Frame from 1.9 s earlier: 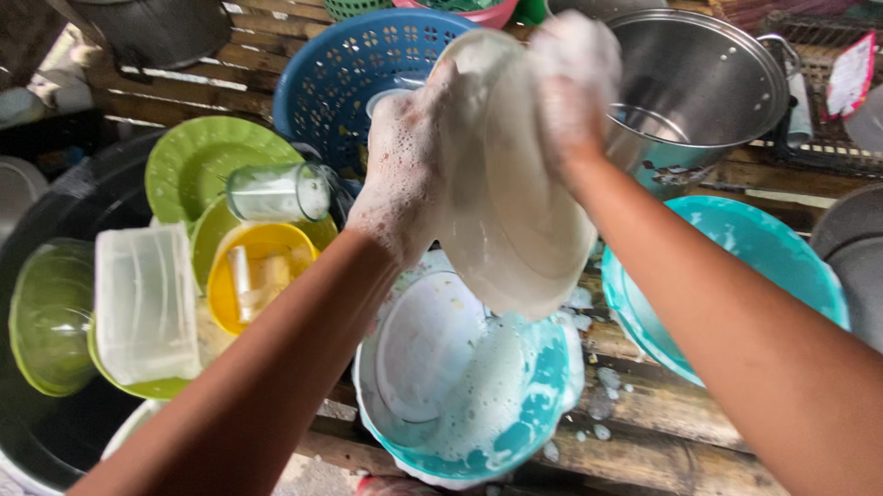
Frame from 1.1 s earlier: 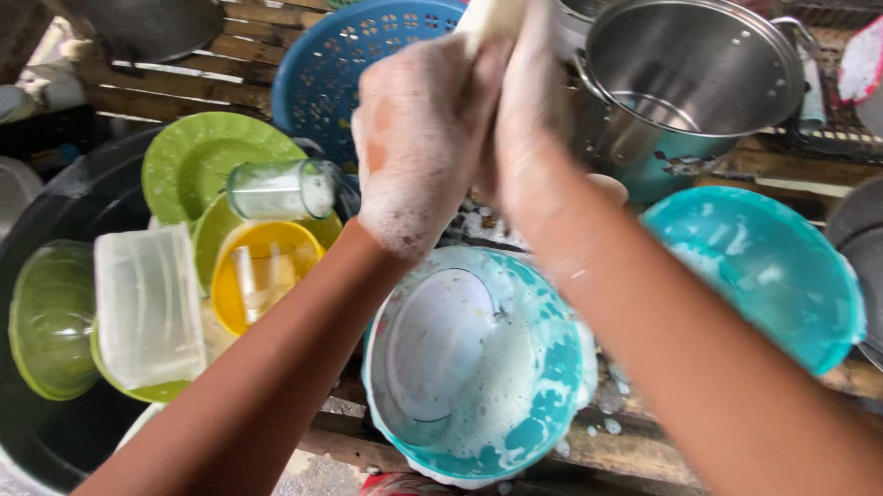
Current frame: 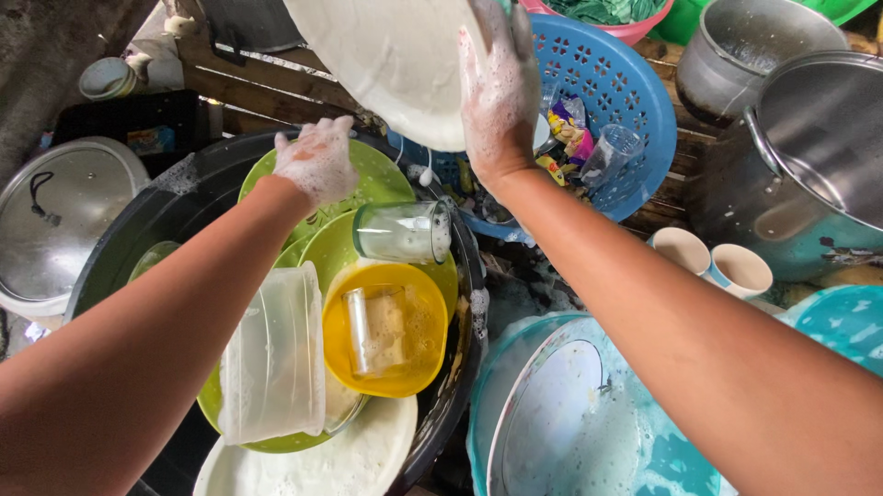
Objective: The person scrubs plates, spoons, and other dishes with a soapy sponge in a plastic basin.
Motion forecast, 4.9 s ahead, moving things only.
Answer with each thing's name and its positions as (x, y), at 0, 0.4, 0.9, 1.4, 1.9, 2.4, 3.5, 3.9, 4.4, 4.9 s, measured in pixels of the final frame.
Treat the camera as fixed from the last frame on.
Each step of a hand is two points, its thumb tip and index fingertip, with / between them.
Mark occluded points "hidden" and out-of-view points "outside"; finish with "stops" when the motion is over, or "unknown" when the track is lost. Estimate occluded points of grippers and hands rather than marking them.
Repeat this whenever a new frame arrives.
white oval plate: (393, 55) (368, 78) (311, 146) stops
green soapy sponge: (499, 11) (461, 61) (534, 163) (657, 247) (581, 250) hidden (529, 166) (570, 170) (606, 190) (615, 196)
green scalloped plate: (324, 200) (324, 215) (315, 213) (294, 214) stops
bunch of metal spoons: hidden hidden hidden hidden hidden hidden (486, 167) (536, 130) (583, 191) (586, 176)
yellow and orange wrapper: (555, 165) (555, 165) (555, 165) (555, 165) (555, 165) (555, 165) (570, 85) (589, 80) (610, 78) (615, 85)
green and white paper cup: (540, 143) (540, 143) (540, 143) (540, 143) (540, 143) (540, 143) (540, 143) (540, 143) (525, 102) (488, 120)
left hand: (347, 166)/(348, 120) (321, 160)/(330, 150) (401, 171)/(404, 153) (536, 199)/(536, 205) (497, 204)/(493, 195) (510, 176)/(494, 162) (510, 161)/(513, 161) (511, 94)/(511, 130) (535, 118)/(552, 111) (536, 140)/(544, 142)
right hand: (467, 43)/outside (447, 83)/(446, 55) (482, 175)/(506, 145) (650, 245)/(652, 238) (576, 234)/(583, 239) (536, 216)/(537, 196) (520, 135)/(516, 149) (552, 136)/(543, 143) (570, 154)/(569, 162) (585, 149)/(592, 151)

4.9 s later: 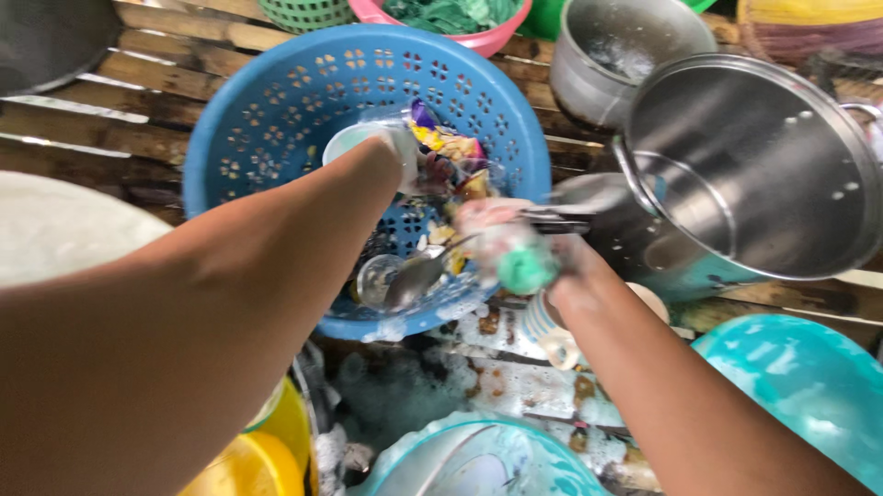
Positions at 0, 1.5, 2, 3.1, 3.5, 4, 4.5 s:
green soapy sponge: (524, 267) (559, 367) outside outside (600, 435) (599, 461) (598, 489)
bunch of metal spoons: (483, 241) (550, 347) outside outside (624, 432) (596, 434) outside
metal spoon: hidden (329, 128) (400, 309) (479, 311) (417, 199) (378, 198) (380, 227)
yellow and orange wrapper: (469, 193) (502, 336) outside outside (661, 424) (660, 356) hidden
green and white paper cup: (359, 149) (350, 230) stops
left hand: (435, 154)/(444, 155) (341, 138)/(363, 142) (414, 366)/(418, 438) (559, 300)/(573, 318) (454, 183)/(463, 190) (416, 173)/(419, 175) (359, 182)/(414, 220)
right hand: (478, 203)/(487, 206) (524, 251)/(536, 279) (672, 318)/(656, 381) (617, 315)/(614, 371) (542, 290)/(540, 316) (529, 321)/(529, 342) (586, 338)/(584, 372)

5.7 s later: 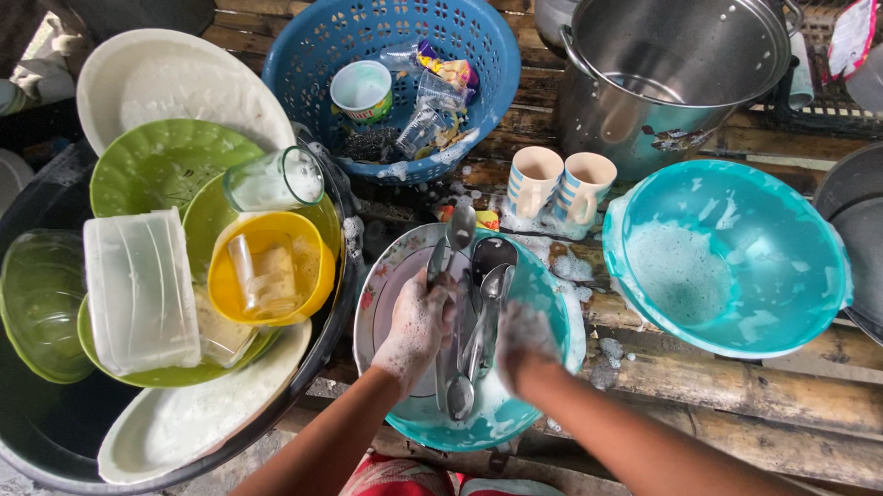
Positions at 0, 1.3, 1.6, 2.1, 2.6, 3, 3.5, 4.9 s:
green soapy sponge: hidden (441, 163) (505, 119) (541, 140) (505, 130) (518, 136) (515, 106) (496, 133)
metal spoon: (444, 269) (405, 235) (440, 205) (466, 172) (441, 202) (465, 179) hidden (458, 129)
left hand: (448, 286)/(459, 287) (467, 165)/(459, 172) (465, 163)/(467, 174) (445, 201)/(465, 189) (476, 164)/(458, 184) (491, 134)/(477, 139) (480, 177)/(473, 190) (462, 110)/(478, 113)
right hand: (497, 369)/(499, 348) (438, 126)/(440, 126) (516, 74)/(512, 84) (545, 107)/(539, 124) (521, 69)/(500, 98) (515, 82)/(466, 116) (505, 81)/(509, 123) (466, 124)/(463, 126)

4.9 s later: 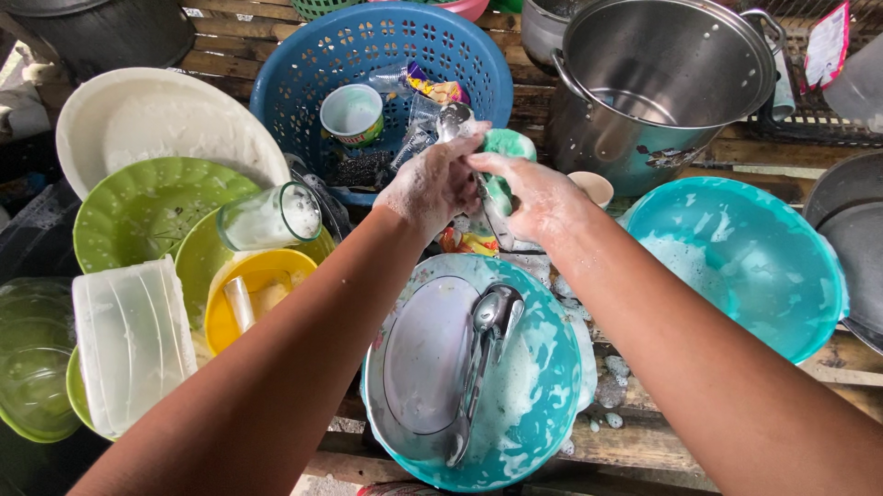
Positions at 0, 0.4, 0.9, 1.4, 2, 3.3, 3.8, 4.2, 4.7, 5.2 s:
green soapy sponge: (505, 163) (501, 173) (508, 136) (485, 141) (513, 179) (473, 266) (486, 339) (463, 350) (519, 357) hidden
metal spoon: (465, 158) (473, 180) (457, 165) (446, 191) (481, 200) (304, 272) (279, 291) (294, 317) (295, 337) (295, 337)
left hand: (468, 139)/(484, 142) (465, 145)/(486, 143) (457, 137)/(478, 141) (468, 159)/(473, 185) (489, 184)/(479, 170) (299, 271)/(290, 269) (279, 329)/(275, 298) (289, 336)/(273, 303) (467, 399)/(465, 388) (459, 346)/(462, 340)
right hand: (475, 155)/(470, 156) (466, 158)/(463, 167) (481, 144)/(493, 161) (463, 147)/(475, 159) (512, 151)/(497, 157) (472, 278)/(472, 289) (482, 341)/(484, 336) (463, 353)/(469, 351) (499, 376)/(493, 338) (483, 427)/(483, 406)

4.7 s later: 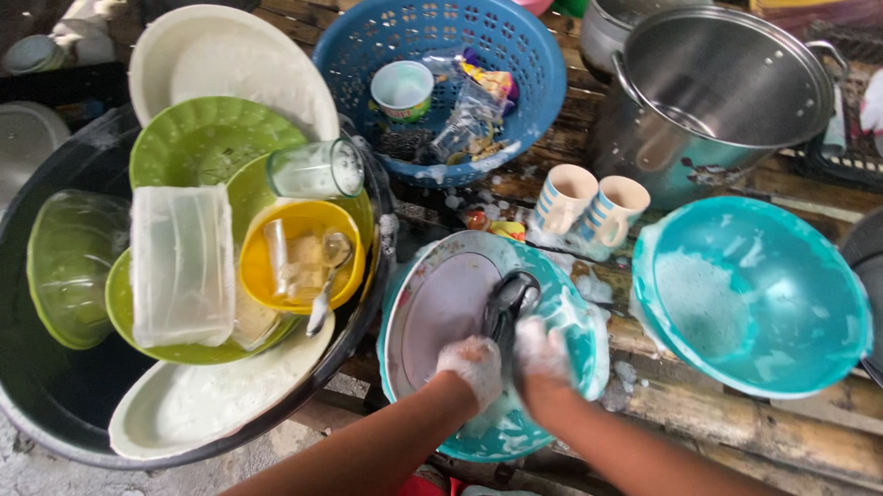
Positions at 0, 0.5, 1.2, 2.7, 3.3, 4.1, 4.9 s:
green soapy sponge: (541, 344) hidden hidden hidden (424, 187) (499, 263) (547, 349)
bunch of metal spoons: (506, 320) (516, 333) (494, 386) stops
metal spoon: hidden hidden (514, 270) hidden (370, 218) (345, 287) (345, 287)
left hand: (485, 373)/(484, 364) (487, 321)/(489, 317) (542, 279)/(579, 299) (539, 324)/(541, 337) (308, 246)/(301, 253) (456, 396)/(462, 375) (459, 363)/(468, 346)
right hand: (519, 359)/(517, 323) (496, 404)/(498, 386) (545, 287)/(537, 293) (523, 235)/(521, 248) (435, 138)/(418, 173) (525, 236)/(523, 236) (546, 348)/(533, 331)

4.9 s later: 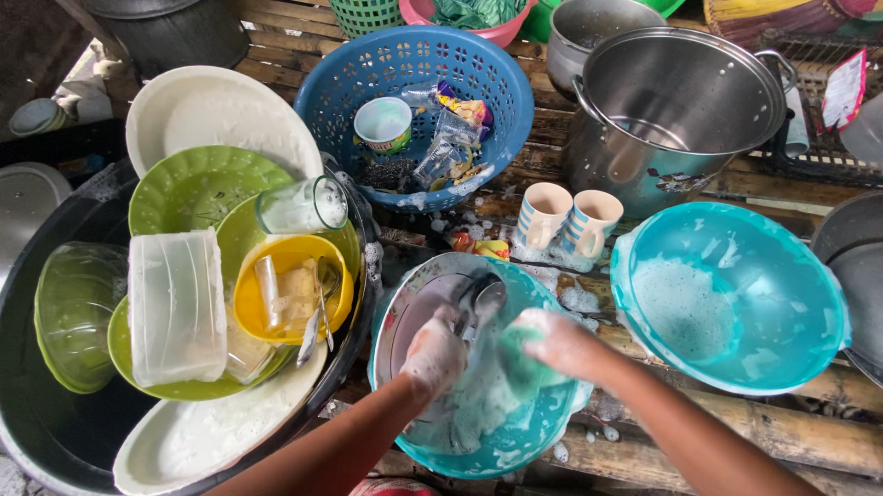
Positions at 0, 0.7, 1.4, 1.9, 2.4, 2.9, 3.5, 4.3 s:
green soapy sponge: (527, 353) (481, 299) hidden hidden (519, 269) (486, 262) (413, 233) (362, 265)
large metal spoon: (466, 324) (464, 349) (471, 362) (456, 368) (454, 302) (410, 227) (391, 233) (323, 287)
left hand: (446, 375)/(454, 358) (456, 390)/(465, 354) (499, 294)/(496, 323) (521, 313)/(513, 320) (496, 266)/(492, 281) (408, 189)/(404, 202) (469, 373)/(466, 351) (477, 422)/(481, 407)
right hand: (525, 352)/(513, 337) (497, 303)/(486, 300) (498, 251)/(500, 279) (458, 237)/(466, 245) (520, 253)/(504, 252) (466, 243)/(464, 270) (418, 222)/(410, 220) (372, 264)/(357, 256)

